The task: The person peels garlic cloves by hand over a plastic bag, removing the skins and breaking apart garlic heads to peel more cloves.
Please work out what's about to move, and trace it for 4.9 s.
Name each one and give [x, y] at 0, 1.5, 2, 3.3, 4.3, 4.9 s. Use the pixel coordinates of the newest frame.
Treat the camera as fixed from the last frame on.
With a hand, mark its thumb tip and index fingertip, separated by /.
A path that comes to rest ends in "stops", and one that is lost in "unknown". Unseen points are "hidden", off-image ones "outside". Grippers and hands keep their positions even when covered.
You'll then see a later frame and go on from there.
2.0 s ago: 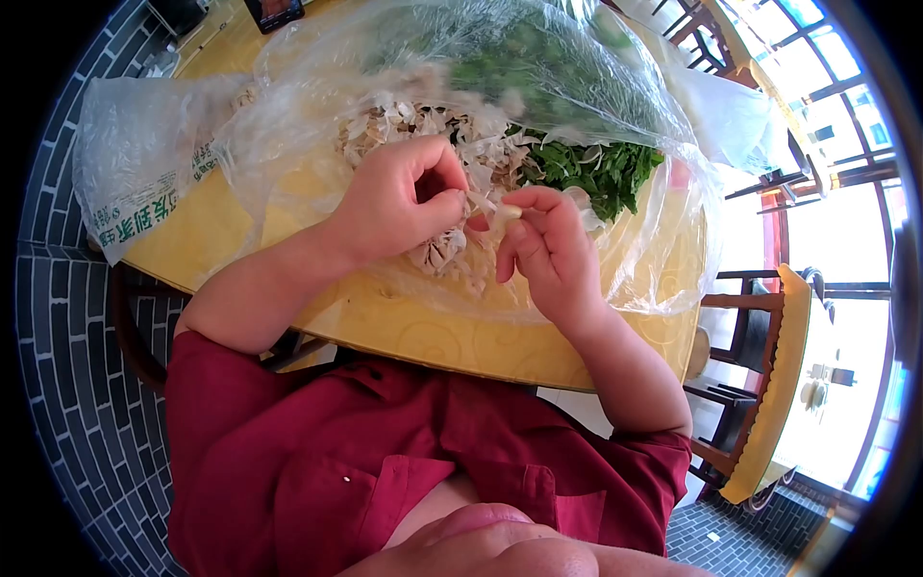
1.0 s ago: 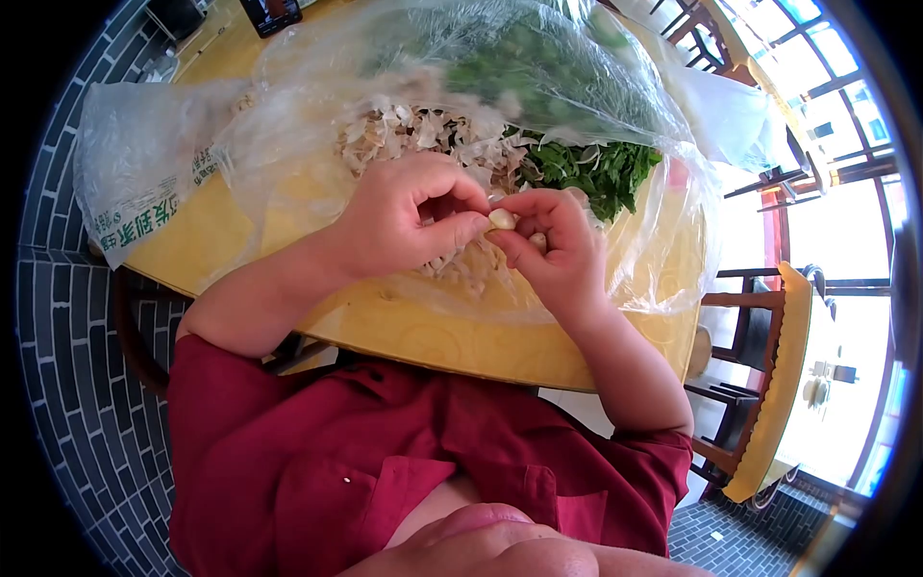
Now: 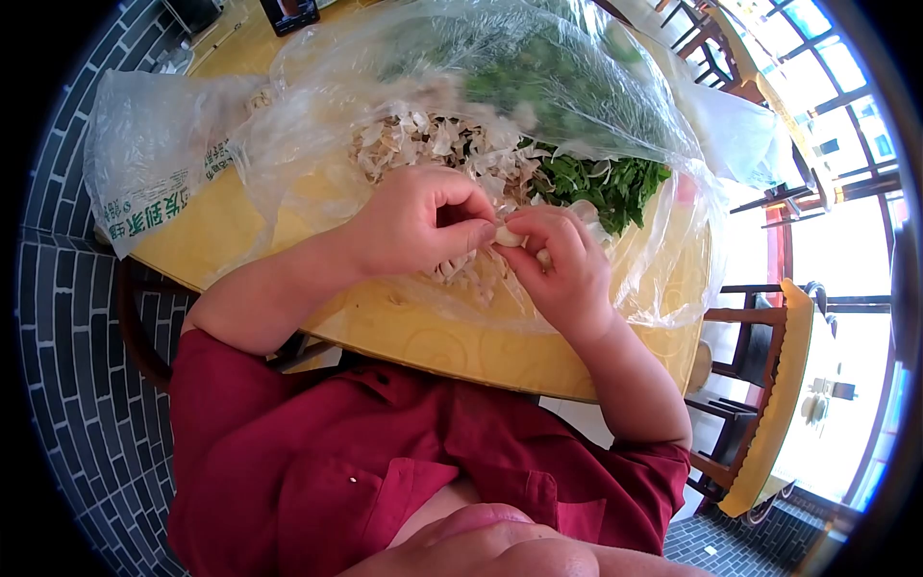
pale garlic clove: [508, 237] [509, 227] [519, 219] [506, 230] [496, 240] [509, 232]
left hand: [485, 231]/[482, 225] [476, 208]/[484, 202] [482, 226]/[495, 200] [481, 236]/[498, 217] [477, 227]/[484, 224] [466, 211]/[483, 203]
right hand: [503, 243]/[520, 226] [504, 241]/[509, 220] [535, 215]/[515, 208] [525, 228]/[512, 215] [513, 237]/[503, 224] [513, 240]/[507, 216]

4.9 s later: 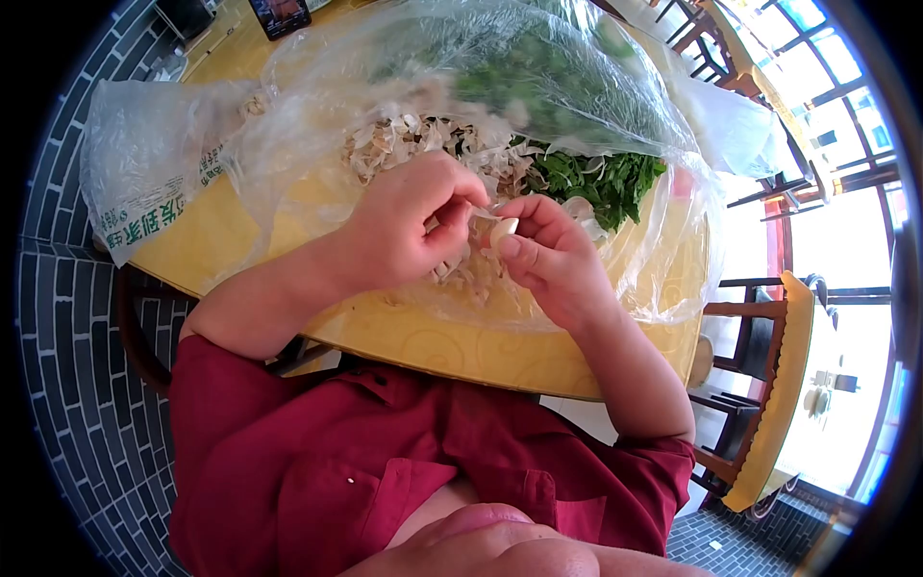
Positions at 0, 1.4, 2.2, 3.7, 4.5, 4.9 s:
left hand: [458, 211]/[474, 202] [483, 240]/[486, 229] [477, 249]/[483, 232] [484, 230]/[487, 205] [483, 231]/[480, 219] [484, 227]/[480, 217]
right hand: [506, 239]/[499, 214] [481, 260]/[497, 233] [482, 262]/[498, 233] [506, 237]/[503, 212] [497, 242]/[504, 218] [496, 242]/[506, 219]

